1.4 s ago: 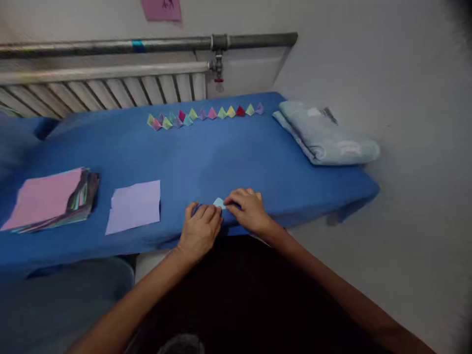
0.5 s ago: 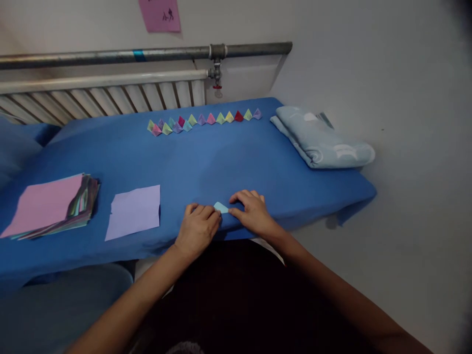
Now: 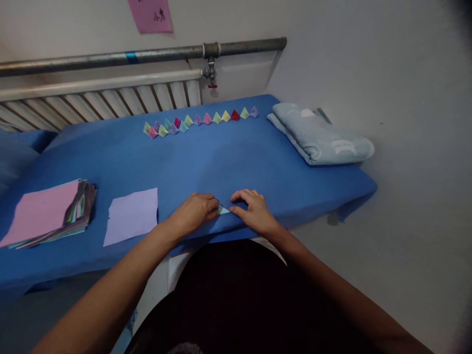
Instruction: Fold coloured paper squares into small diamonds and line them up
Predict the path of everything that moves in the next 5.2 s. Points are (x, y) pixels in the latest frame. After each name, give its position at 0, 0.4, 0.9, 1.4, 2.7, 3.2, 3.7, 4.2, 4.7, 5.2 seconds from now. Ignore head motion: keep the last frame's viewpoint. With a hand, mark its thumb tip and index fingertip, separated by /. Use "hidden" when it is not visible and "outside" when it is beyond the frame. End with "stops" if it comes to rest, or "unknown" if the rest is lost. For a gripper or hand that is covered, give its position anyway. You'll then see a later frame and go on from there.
light blue folded paper: (223, 209) (223, 209) (217, 203) (223, 201) (225, 212) (228, 210) (220, 208) (215, 217) stops
left hand: (218, 211)/(215, 212) (218, 211)/(218, 212) (211, 202)/(214, 204) (220, 202)/(220, 199) (228, 217)/(223, 228) (228, 216)/(223, 228) (222, 213)/(217, 225) (204, 223)/(216, 219) (207, 224)/(219, 218) (213, 225)/(217, 216)
right hand: (232, 206)/(231, 203) (232, 204)/(231, 203) (225, 203)/(227, 202) (228, 201)/(224, 198) (225, 202)/(228, 212) (226, 198)/(231, 209) (220, 200)/(224, 208) (213, 207)/(216, 216) (223, 209)/(220, 212) (223, 224)/(217, 217)

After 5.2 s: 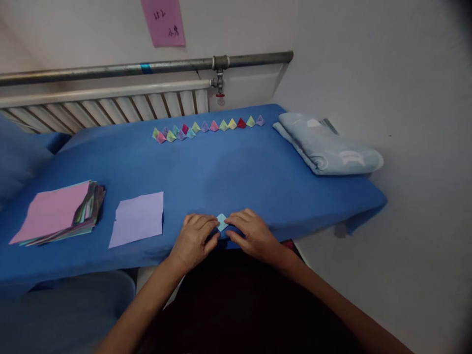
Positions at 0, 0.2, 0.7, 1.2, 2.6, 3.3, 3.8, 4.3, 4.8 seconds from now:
left hand: (218, 231)/(222, 223) (219, 229)/(221, 222) (219, 228)/(220, 222) (218, 226)/(220, 223) (217, 215)/(214, 219) (216, 216)/(212, 220) (218, 219)/(210, 221) (215, 221)/(206, 220) (213, 221)/(209, 218)
right hand: (227, 231)/(222, 224) (227, 229)/(222, 224) (226, 227)/(222, 225) (227, 226)/(224, 225) (227, 216)/(229, 222) (225, 218)/(229, 221) (226, 217)/(230, 222) (224, 217)/(229, 221) (229, 217)/(228, 221)

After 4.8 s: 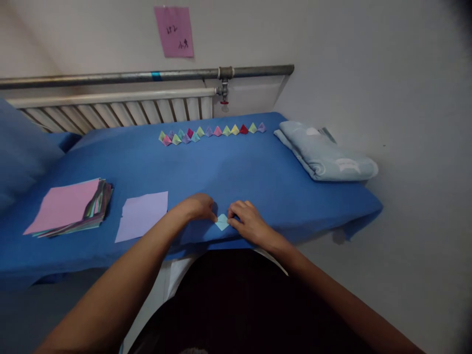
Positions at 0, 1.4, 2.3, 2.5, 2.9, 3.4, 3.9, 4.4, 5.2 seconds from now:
light blue folded paper: (222, 222) (219, 222) (228, 211) (227, 212) (226, 219) stops
left hand: (214, 219)/(210, 216) (216, 221)/(217, 218) (227, 213)/(226, 215) (225, 213)/(227, 215) (222, 220)/(226, 222) (222, 230)/(226, 226) (222, 224)/(222, 225) (221, 219)/(219, 224) (220, 219)/(218, 224)
right hand: (229, 216)/(229, 220) (236, 210)/(238, 213) (233, 212)/(232, 219) (232, 213)/(229, 218) (234, 220)/(227, 222) (233, 229)/(227, 226) (232, 222)/(230, 226) (231, 219)/(233, 225) (235, 219)/(234, 224)

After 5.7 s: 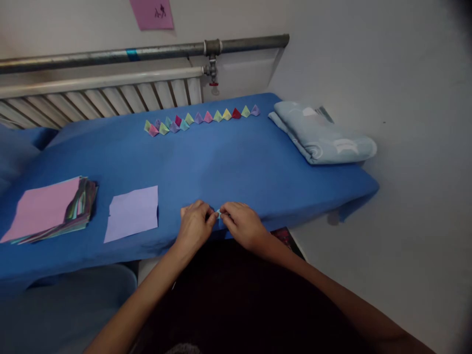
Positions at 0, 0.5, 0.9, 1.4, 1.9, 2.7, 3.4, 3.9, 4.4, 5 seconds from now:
left hand: (216, 212)/(213, 217) (213, 213)/(208, 215) (214, 214)/(204, 213) (216, 214)/(204, 214) (218, 217)/(205, 213) (214, 216)/(205, 212) (215, 216)/(204, 213) (210, 220)/(203, 215) (218, 216)/(209, 212) (219, 213)/(206, 214)

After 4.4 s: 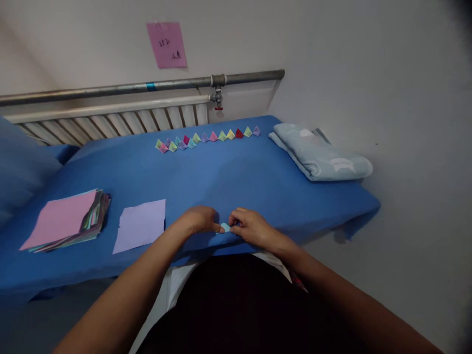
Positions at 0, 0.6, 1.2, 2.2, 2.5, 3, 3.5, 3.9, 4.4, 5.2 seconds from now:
light blue folded paper: (225, 227) (225, 228) (223, 200) (211, 169) (212, 168) (211, 169) (211, 168) (211, 167) (210, 167) (211, 174)
left hand: (222, 230)/(212, 226) (222, 227)/(210, 228) (215, 202)/(215, 200) (206, 167)/(208, 168) (208, 168)/(210, 168) (209, 168)/(210, 170) (202, 167)/(205, 168) (210, 169)/(206, 169) (206, 168)/(205, 167) (208, 170)/(212, 168)
right hand: (232, 227)/(229, 227) (230, 228)/(223, 224) (229, 203)/(228, 206) (216, 171)/(212, 172) (217, 166)/(213, 166) (214, 169)/(212, 170) (219, 165)/(217, 167) (219, 165)/(217, 168) (218, 166)/(216, 168) (213, 172)/(211, 171)

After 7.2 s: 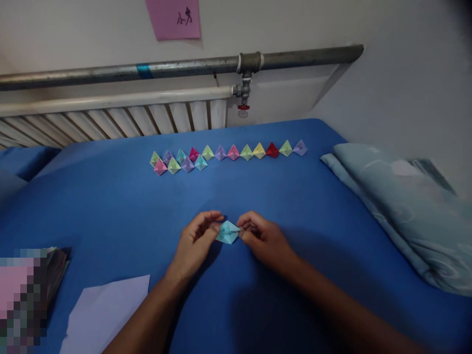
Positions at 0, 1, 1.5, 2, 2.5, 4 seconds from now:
light blue folded paper: (228, 232) (226, 238) (230, 241) (230, 242) (230, 246) (225, 237)
left hand: (221, 223)/(222, 215) (226, 228)/(226, 231) (226, 231)/(230, 229) (226, 231)/(229, 232) (225, 231)/(228, 235) (213, 241)/(225, 236)
right hand: (241, 231)/(238, 230) (231, 238)/(231, 224) (236, 232)/(229, 236) (233, 233)/(228, 237) (232, 232)/(229, 238) (240, 243)/(228, 239)

